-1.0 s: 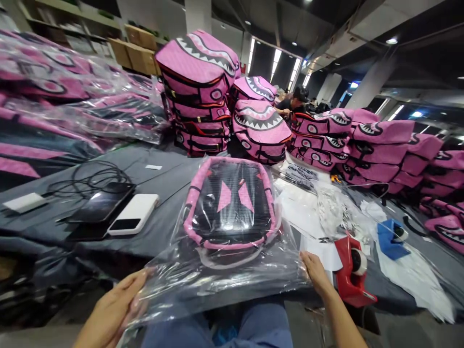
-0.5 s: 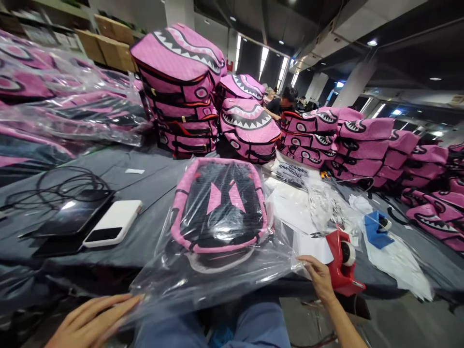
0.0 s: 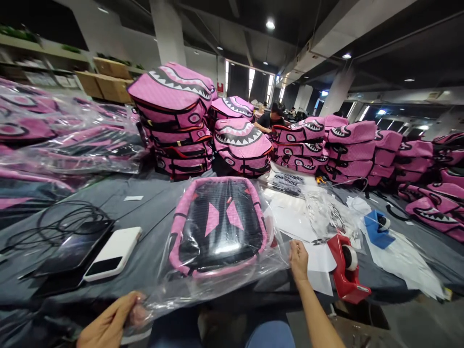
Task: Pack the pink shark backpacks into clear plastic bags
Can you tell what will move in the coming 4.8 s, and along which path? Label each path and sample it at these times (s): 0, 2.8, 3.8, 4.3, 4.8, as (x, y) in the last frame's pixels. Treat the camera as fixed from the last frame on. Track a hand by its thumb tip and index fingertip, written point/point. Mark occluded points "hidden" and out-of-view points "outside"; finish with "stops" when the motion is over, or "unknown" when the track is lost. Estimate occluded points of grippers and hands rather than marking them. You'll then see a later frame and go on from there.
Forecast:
right hand: (294, 241)/(291, 247) (302, 278)/(301, 289) (232, 278)/(242, 259) (303, 256)/(304, 259) (366, 277)/(367, 285)

